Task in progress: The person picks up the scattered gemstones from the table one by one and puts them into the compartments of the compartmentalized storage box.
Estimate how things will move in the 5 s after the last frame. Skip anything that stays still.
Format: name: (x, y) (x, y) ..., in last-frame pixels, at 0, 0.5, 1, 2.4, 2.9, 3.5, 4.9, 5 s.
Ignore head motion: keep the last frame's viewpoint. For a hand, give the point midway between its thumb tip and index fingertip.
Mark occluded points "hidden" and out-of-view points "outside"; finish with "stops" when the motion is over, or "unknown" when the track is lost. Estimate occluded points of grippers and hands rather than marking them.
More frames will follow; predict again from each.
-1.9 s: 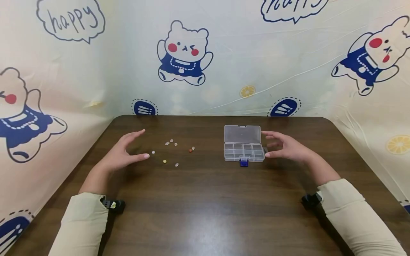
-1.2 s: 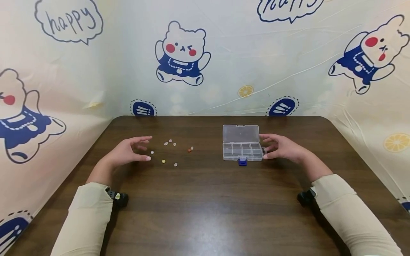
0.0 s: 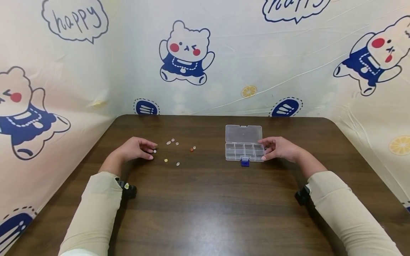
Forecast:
small white gemstone: (154, 151) (154, 152) (155, 153) (169, 146) (177, 147) (189, 147) (209, 144) (209, 144)
left hand: (148, 152) (149, 154) (149, 154) (164, 148) (172, 148) (183, 149) (204, 146) (205, 145)

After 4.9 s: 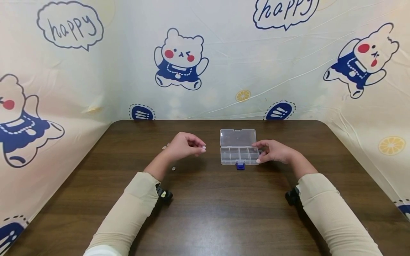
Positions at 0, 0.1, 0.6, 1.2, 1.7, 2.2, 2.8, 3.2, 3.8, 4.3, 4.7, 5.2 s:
small white gemstone: (204, 148) (204, 147) (207, 144) (214, 144) (220, 147) (223, 148) (223, 149) (227, 154) stops
left hand: (199, 149) (200, 149) (203, 146) (209, 146) (215, 148) (218, 150) (218, 149) (214, 147) (210, 145) (203, 146) (197, 147) (191, 148)

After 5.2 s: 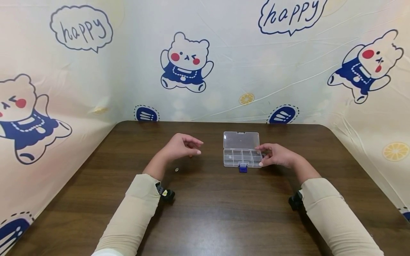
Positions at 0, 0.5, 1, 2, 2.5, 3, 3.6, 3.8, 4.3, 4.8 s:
left hand: (195, 149) (188, 151) (177, 152) (159, 157) (156, 161) (159, 164) (160, 167) stops

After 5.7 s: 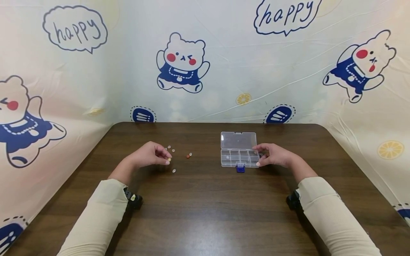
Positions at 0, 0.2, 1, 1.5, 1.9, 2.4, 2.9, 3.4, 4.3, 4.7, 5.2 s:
small yellow gemstone: (169, 160) (172, 159) (182, 154) (190, 153) (196, 152) (205, 151) (211, 151) (219, 150) (229, 148) (233, 149) (235, 150)
left hand: (164, 162) (166, 160) (177, 156) (184, 155) (191, 155) (201, 153) (206, 153) (214, 152) (224, 149) (228, 150) (230, 152)

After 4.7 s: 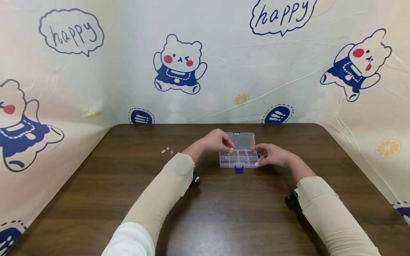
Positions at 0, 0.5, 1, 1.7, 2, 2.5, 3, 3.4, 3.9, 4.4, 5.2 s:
small yellow gemstone: (231, 149) (233, 151) (233, 152) (235, 158) stops
left hand: (226, 151) (228, 152) (228, 153) (224, 150) (220, 152) (215, 151) (210, 151) (206, 152) (201, 152) (194, 154) (182, 159)

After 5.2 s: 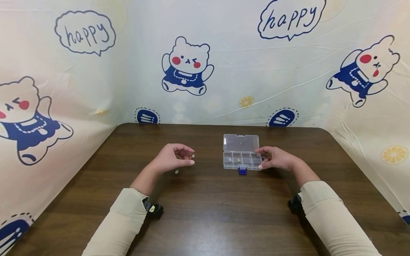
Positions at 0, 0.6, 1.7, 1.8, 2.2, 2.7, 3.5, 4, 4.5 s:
pale oval gemstone: (177, 171) (177, 171) (177, 171) (177, 171) (176, 172) (177, 171) (181, 166) (185, 165) (191, 163)
left hand: (188, 158) (177, 163) (170, 171) (170, 171) (171, 173) (171, 173) (175, 168) (179, 167) (185, 165)

